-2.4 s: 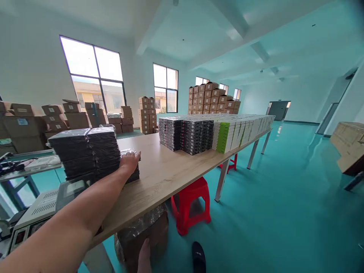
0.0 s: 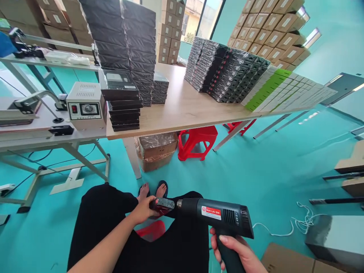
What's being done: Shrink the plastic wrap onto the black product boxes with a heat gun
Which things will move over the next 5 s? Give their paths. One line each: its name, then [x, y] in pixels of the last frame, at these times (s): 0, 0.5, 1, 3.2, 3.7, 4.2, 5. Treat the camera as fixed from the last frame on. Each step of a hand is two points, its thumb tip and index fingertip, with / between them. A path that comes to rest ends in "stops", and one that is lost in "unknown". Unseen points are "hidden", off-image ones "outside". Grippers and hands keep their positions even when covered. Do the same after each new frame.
dark heat gun with red label: [219, 215] [208, 214] [203, 208] [181, 211] [185, 192] [180, 189] [186, 205]
black plastic-wrapped product box: [163, 205] [163, 204] [163, 203] [154, 203] hidden hidden [146, 189]
right hand: [219, 231]/[211, 229] [205, 230]/[199, 228] [200, 222]/[195, 221] [182, 230]/[177, 227] [184, 207]/[180, 206] [179, 203]/[174, 201] [186, 221]/[180, 217]

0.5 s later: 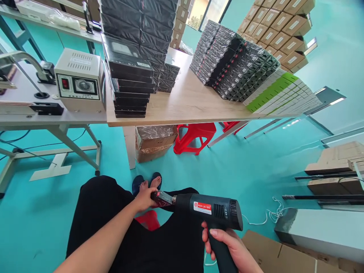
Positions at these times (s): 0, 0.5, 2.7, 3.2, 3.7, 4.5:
dark heat gun with red label: [213, 212] [208, 206] [186, 207] [190, 189] [185, 186] [191, 202]
black plastic-wrapped product box: [160, 197] [160, 197] [151, 196] hidden hidden [144, 181]
right hand: [211, 227]/[202, 225] [205, 219]/[198, 217] [187, 227]/[181, 223] [189, 204]/[183, 202] [185, 200]/[179, 198] [192, 219]/[184, 213]

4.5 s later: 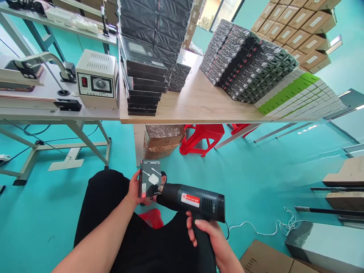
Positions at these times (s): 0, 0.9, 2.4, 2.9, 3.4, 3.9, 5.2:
dark heat gun with red label: [197, 202] [197, 190] [203, 184] [195, 205] [190, 203] [195, 199] [192, 195]
black plastic-wrapped product box: [150, 179] [156, 194] [157, 187] [157, 187] [150, 179] stops
left hand: [143, 171]/[155, 173] [156, 178]/[164, 185] [153, 176]/[162, 180] [152, 175]/[161, 179] [147, 171]/[153, 175] [149, 173]/[151, 177] [146, 173]/[150, 176]
right hand: [198, 220]/[190, 214] [196, 206]/[188, 202] [201, 200]/[196, 197] [195, 226]/[189, 221] [192, 220]/[185, 215] [191, 214]/[185, 209] [192, 211]/[185, 205]

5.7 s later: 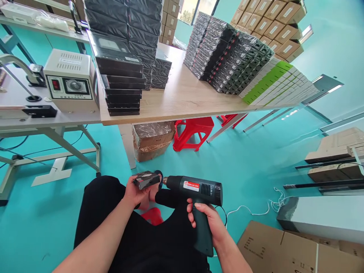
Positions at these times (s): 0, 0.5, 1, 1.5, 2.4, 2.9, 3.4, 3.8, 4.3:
dark heat gun with red label: [197, 190] [201, 194] [197, 200] [194, 199] [198, 186] [186, 196] [187, 210] [186, 205] [201, 200]
black plastic-wrapped product box: [144, 179] [144, 178] [143, 181] hidden hidden hidden hidden [143, 184] [156, 180]
right hand: [196, 204]/[189, 200] [200, 207]/[192, 204] [196, 217]/[188, 212] [194, 215]/[187, 210] [196, 200]/[189, 196] [189, 215]/[183, 212] [190, 232]/[183, 228] [187, 224]/[181, 217] [204, 216]/[194, 212]

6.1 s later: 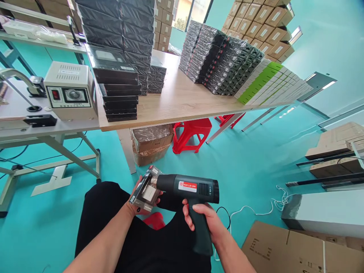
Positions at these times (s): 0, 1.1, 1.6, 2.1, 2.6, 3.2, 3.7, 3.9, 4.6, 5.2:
dark heat gun with red label: [192, 189] [194, 177] [174, 198] [177, 203] [195, 172] [188, 199] [179, 194] [183, 193] [177, 194] [196, 192]
black plastic-wrapped product box: [146, 190] [152, 189] [151, 187] [150, 186] [151, 189] [151, 186] [141, 184] [144, 185] [146, 182] [147, 183]
left hand: [145, 178]/[159, 182] [145, 181]/[154, 181] [146, 180]/[154, 182] [144, 179]/[154, 179] [145, 181]/[153, 183] [145, 178]/[154, 178] [139, 177]/[147, 180] [139, 177]/[148, 180] [138, 177]/[144, 180] [138, 177]/[147, 178]
right hand: [195, 206]/[185, 203] [188, 190]/[184, 187] [180, 223]/[177, 222] [181, 226]/[179, 230] [191, 184]/[188, 183] [189, 219]/[184, 216] [183, 210]/[176, 207] [181, 208]/[176, 204] [179, 209]/[174, 204] [194, 204]/[187, 201]

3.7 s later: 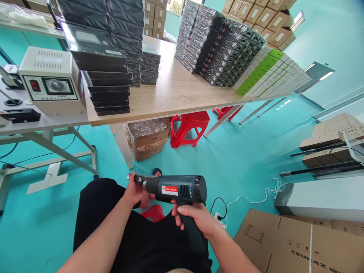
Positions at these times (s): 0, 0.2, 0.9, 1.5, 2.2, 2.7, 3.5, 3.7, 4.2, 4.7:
dark heat gun with red label: [178, 190] [181, 189] [176, 189] [194, 186] [200, 189] [194, 197] [198, 191] [198, 189] [204, 190] [202, 193]
black plastic-wrapped product box: [140, 180] [143, 180] [144, 178] [146, 178] [142, 178] [142, 180] [151, 192] [150, 194] [155, 188] [155, 185]
left hand: [138, 173]/[145, 175] [138, 173]/[146, 176] [136, 173]/[142, 176] [136, 174]/[145, 174] [139, 180]/[140, 174] [136, 181]/[138, 177] [146, 186]/[149, 184] [147, 188]/[147, 186] [148, 190]/[151, 182] [150, 188]/[153, 179]
right hand: [182, 206]/[175, 202] [179, 203]/[175, 199] [177, 204]/[173, 200] [193, 198]/[186, 196] [200, 202]/[192, 200] [195, 214]/[188, 211] [197, 206]/[190, 202] [199, 204]/[191, 200] [205, 205]/[197, 201] [203, 208]/[195, 206]

